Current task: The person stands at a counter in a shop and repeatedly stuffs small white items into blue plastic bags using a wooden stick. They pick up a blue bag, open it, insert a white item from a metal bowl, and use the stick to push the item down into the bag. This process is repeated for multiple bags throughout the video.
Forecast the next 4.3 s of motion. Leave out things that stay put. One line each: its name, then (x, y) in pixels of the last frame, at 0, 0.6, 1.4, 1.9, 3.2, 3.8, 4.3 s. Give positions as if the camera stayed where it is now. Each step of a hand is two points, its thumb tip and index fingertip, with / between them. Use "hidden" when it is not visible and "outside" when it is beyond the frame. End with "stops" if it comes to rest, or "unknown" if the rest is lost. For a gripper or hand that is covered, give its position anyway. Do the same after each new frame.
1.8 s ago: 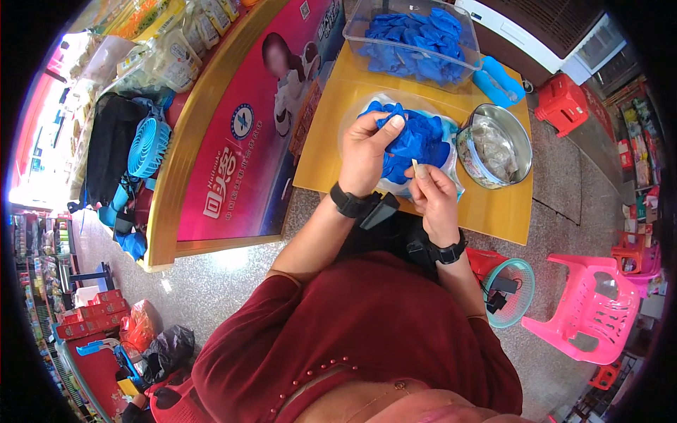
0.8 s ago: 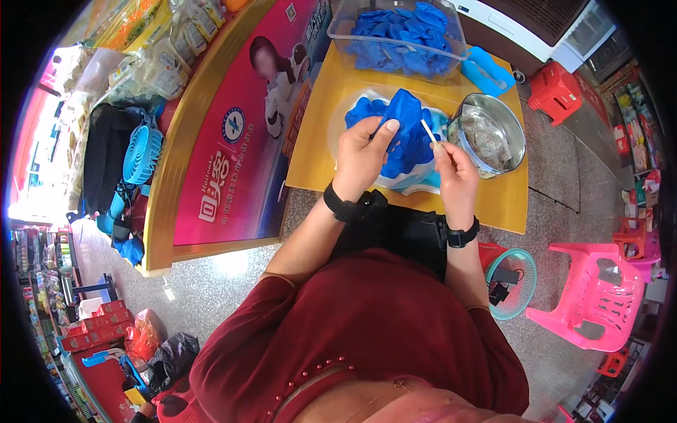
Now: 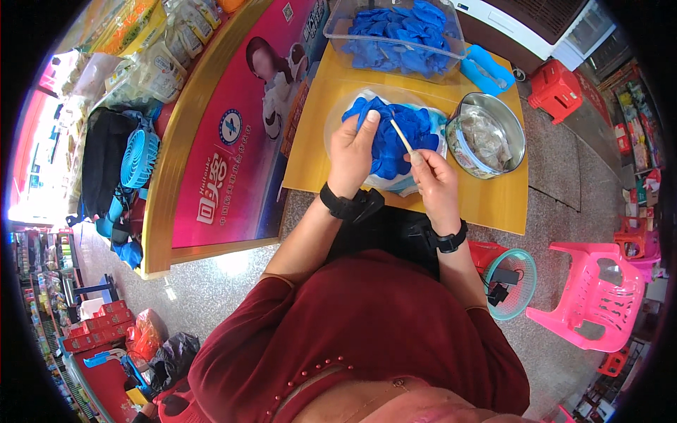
thin wooden stick: (404, 141) (401, 139) (398, 147) (398, 135) (405, 151) (395, 157) (405, 142)
small blue bag: (379, 125) (371, 124) (363, 118) (359, 117) (380, 131) (378, 127) (378, 123)
left hand: (377, 114)/(388, 125) (359, 106)/(375, 117) (356, 103)/(367, 106) (352, 100)/(364, 104) (384, 117)/(390, 124) (384, 120)/(390, 112) (377, 112)/(366, 85)
right hand: (413, 156)/(406, 158) (413, 159)/(405, 161) (414, 163)/(405, 171) (420, 160)/(410, 169) (416, 161)/(409, 163) (411, 166)/(403, 176) (416, 158)/(410, 159)

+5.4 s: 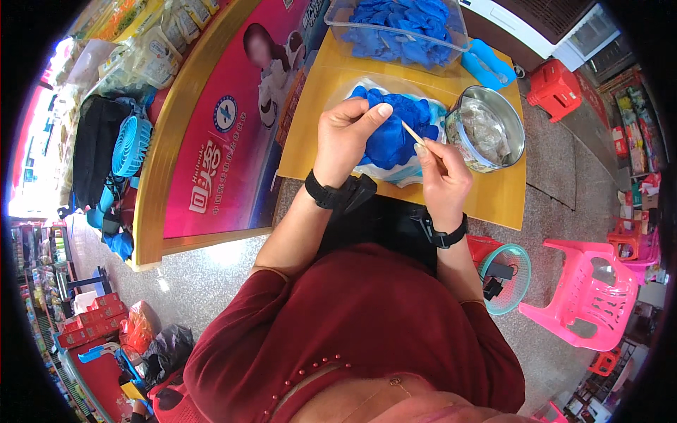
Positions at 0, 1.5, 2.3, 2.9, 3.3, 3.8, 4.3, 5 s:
thin wooden stick: (415, 135) (392, 147) (396, 155) (399, 162) (413, 140) (413, 140) (400, 140) (380, 140)
small blue bag: (386, 129) (371, 121) (387, 131) (388, 124) (385, 128) (390, 131) (391, 138) (370, 132)
left hand: (385, 109)/(388, 113) (357, 94)/(365, 93) (375, 100)/(380, 99) (375, 97)/(382, 96) (384, 101)/(387, 107) (393, 112)/(395, 117) (399, 117)/(402, 121) (367, 102)/(376, 94)
right hand: (421, 150)/(426, 143) (393, 156)/(391, 154) (402, 158)/(391, 163) (408, 147)/(396, 162) (412, 147)/(415, 143) (414, 148)/(418, 144) (407, 155)/(398, 166) (390, 138)/(379, 119)

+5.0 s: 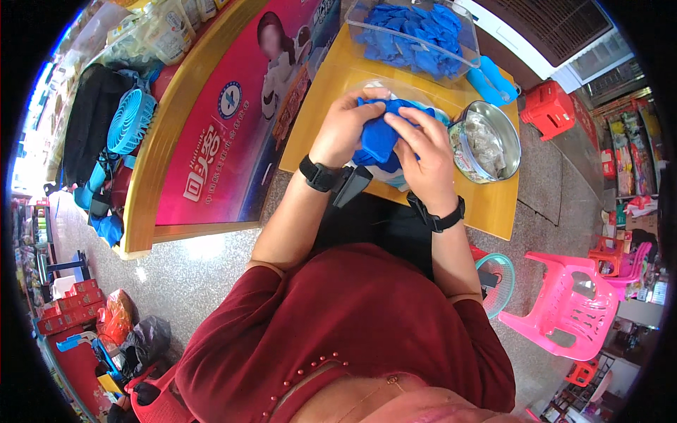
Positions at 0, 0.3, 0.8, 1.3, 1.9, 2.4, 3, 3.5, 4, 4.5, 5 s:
small blue bag: (381, 133) (415, 127) (422, 125) (419, 126) (423, 123) (421, 124) (417, 124) (409, 120) stops
crumpled whitish plastic piece: hidden hidden hidden hidden hidden hidden (482, 144) (496, 146) (495, 155) (501, 155) (406, 157)
left hand: (381, 104)/(389, 97) (392, 98)/(385, 83) (422, 140)/(416, 122) (407, 138)/(412, 120) (414, 133)/(411, 123) (406, 131)/(415, 120) (403, 130)/(403, 121) (393, 123)/(392, 115) (386, 119)/(389, 110) (389, 118)/(388, 109) (391, 119)/(395, 109)
right hand: (400, 141)/(393, 122) (421, 129)/(419, 134) (416, 140)/(415, 137) (418, 144)/(425, 127) (427, 136)/(435, 125) (418, 140)/(428, 128) (491, 151)/(491, 140) (511, 144)/(509, 140) (509, 162)/(498, 145) (505, 156)/(505, 148) (404, 144)/(405, 137)

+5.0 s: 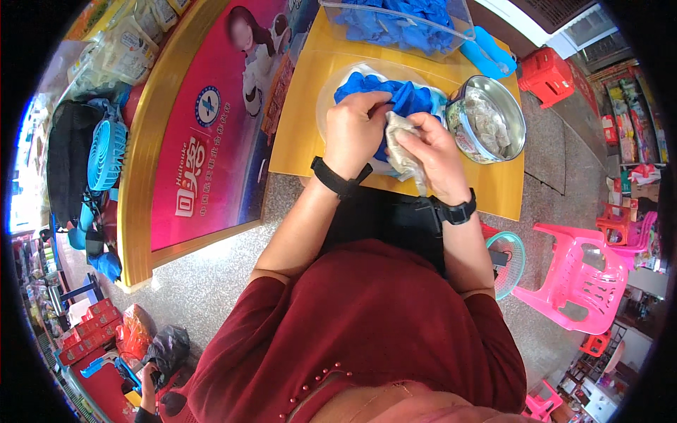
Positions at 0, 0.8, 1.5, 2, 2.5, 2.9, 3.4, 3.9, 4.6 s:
crumpled whitish plastic piece: (403, 146) (408, 127) (407, 132) (407, 131) (410, 122) (416, 118) (412, 131) (412, 133) (421, 136)
left hand: (383, 105)/(387, 94) (396, 108)/(395, 101) (394, 108)/(396, 101) (397, 110)/(398, 104) (395, 107)/(397, 104) (394, 105)/(395, 99) (400, 108)/(400, 105) (399, 108)/(400, 105) (407, 103)/(410, 107)
right hand: (400, 133)/(400, 124) (407, 113)/(410, 110) (410, 113)/(409, 114) (409, 108)/(415, 104) (413, 116)/(421, 100) (404, 120)/(409, 110) (419, 124)/(414, 118) (410, 125)/(411, 120) (419, 122)/(419, 108)

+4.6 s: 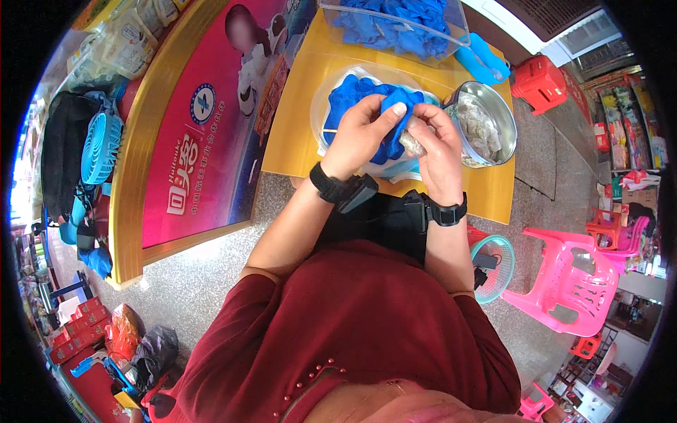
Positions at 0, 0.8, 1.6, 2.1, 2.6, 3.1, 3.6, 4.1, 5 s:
small blue bag: (397, 116) (403, 114) (384, 116) (382, 121) (385, 122) (383, 123) (398, 115) (409, 109) (411, 103)
left hand: (401, 106)/(404, 110) (417, 129)/(409, 97) (392, 102)/(397, 97) (394, 106)/(396, 104) (393, 101)/(396, 100) (394, 104)/(400, 104) (412, 118)/(412, 106) (405, 118)/(404, 115) (397, 113)/(399, 111)
right hand: (412, 125)/(412, 111) (420, 115)/(424, 116) (395, 143)/(398, 120) (397, 141)/(403, 120) (408, 130)/(410, 118) (412, 134)/(413, 117) (406, 135)/(406, 128) (428, 133)/(424, 116) (409, 133)/(414, 126)

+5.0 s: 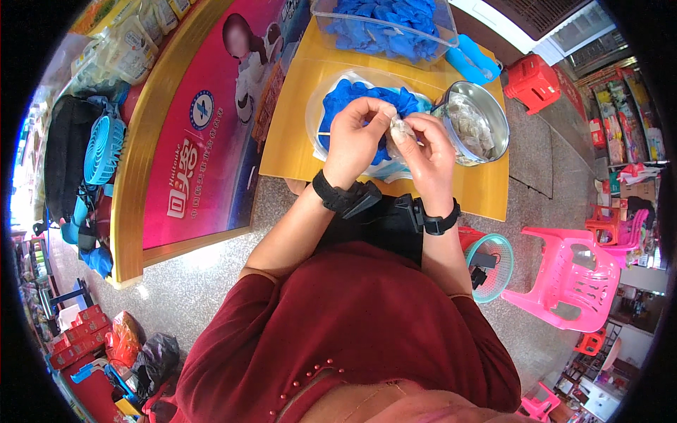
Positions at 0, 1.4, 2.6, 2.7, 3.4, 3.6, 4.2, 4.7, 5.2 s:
small blue bag: (401, 103) (404, 99) (404, 99) (404, 99) (395, 101) (398, 104) (402, 111) (402, 111) (389, 120)
left hand: (389, 113)/(391, 112) (391, 112)/(390, 110) (401, 121)/(400, 117) (394, 113)/(394, 103) (389, 104)/(390, 115) (390, 107)/(396, 120) (391, 107)/(406, 118) (394, 109)/(402, 118) (378, 97)/(404, 123)
right hand: (401, 132)/(406, 125) (399, 127)/(399, 119) (397, 124)/(398, 121) (403, 122)/(405, 118) (385, 133)/(382, 119) (384, 129)/(387, 120) (402, 129)/(409, 116) (399, 128)/(407, 118) (400, 132)/(400, 121)

